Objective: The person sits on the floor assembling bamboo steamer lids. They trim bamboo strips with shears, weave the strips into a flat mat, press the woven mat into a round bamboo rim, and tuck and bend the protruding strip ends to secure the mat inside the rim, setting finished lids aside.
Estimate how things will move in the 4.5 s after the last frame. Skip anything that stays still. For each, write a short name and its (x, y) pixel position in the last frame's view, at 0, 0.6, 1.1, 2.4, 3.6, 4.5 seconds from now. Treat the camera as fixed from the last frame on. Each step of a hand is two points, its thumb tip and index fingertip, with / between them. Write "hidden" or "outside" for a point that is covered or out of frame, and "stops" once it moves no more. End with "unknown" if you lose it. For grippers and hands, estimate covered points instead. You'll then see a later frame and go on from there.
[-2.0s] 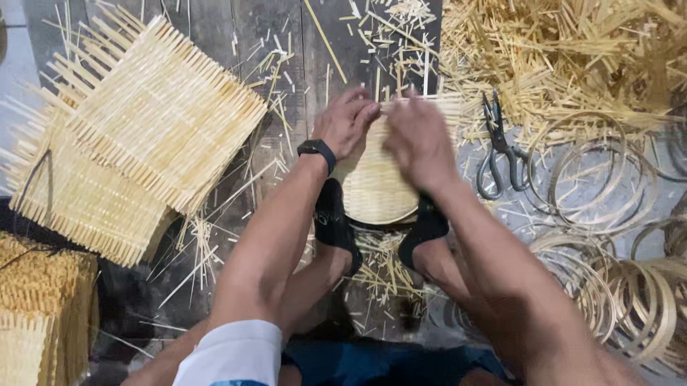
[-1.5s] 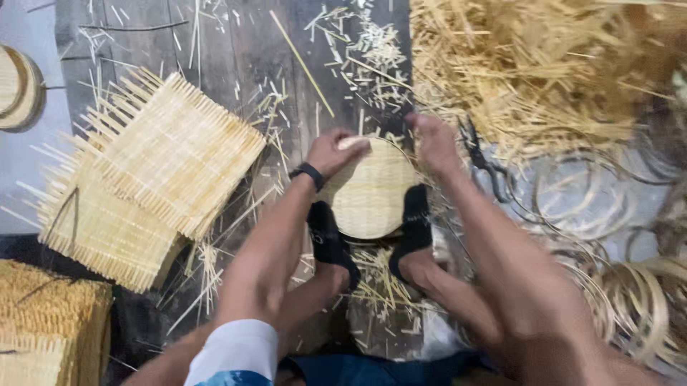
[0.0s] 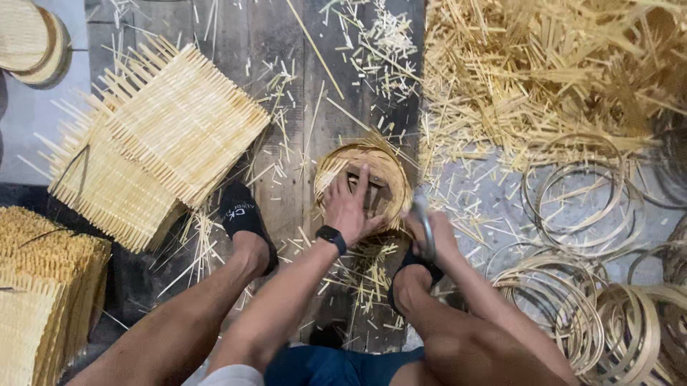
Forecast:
round woven bamboo lid with rim: (363, 189) (373, 195) (373, 198) stops
round wooden mold with block base: (366, 191) (375, 195) (375, 200) (373, 199) (371, 198) (367, 206)
large metal shears: (423, 223) (441, 194) (429, 178) (435, 179) (434, 176) (492, 166)
left hand: (380, 215)/(362, 160) (383, 218)/(386, 168) (365, 211)/(394, 187) (391, 223)/(362, 167) (382, 223)/(397, 191) (367, 182)/(358, 153)
right hand: (415, 216)/(414, 226) (443, 205)/(463, 198) (440, 193)/(459, 179) (448, 191)/(459, 173) (437, 189)/(451, 168) (470, 180)/(506, 180)

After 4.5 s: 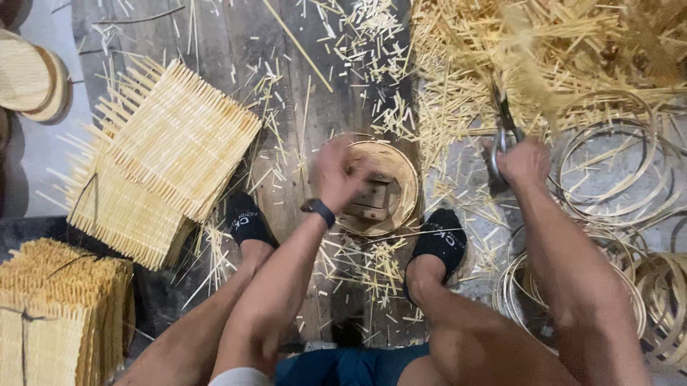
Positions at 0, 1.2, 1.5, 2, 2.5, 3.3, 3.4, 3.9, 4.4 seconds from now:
round woven bamboo lid with rim: (372, 189) (383, 186) (377, 173) (381, 140) (345, 168) outside stops
round wooden mold with block base: (372, 194) (386, 185) (381, 173) (405, 162) (438, 176) (380, 148) (382, 146) (369, 145) hidden
square woven bamboo mat: (184, 137) (184, 137) (184, 137) (184, 137) (184, 137) (176, 117) (174, 116) (183, 130) (347, 118)
left hand: (368, 170)/(356, 140) (342, 176)/(340, 174) (363, 208)/(367, 205) (370, 169)/(369, 153) (314, 163)/(308, 149) (223, 166)/(198, 147) (221, 164)/(203, 150) (204, 160)/(201, 153) (319, 200)/(328, 188)
right hand: (483, 153)/(522, 147) (429, 187)/(426, 190) (416, 197)/(413, 205) (396, 184)/(412, 153) (470, 189)/(452, 164) (449, 155)/(425, 151) (436, 159)/(420, 156) (405, 177)/(399, 172) (448, 150)/(426, 145)

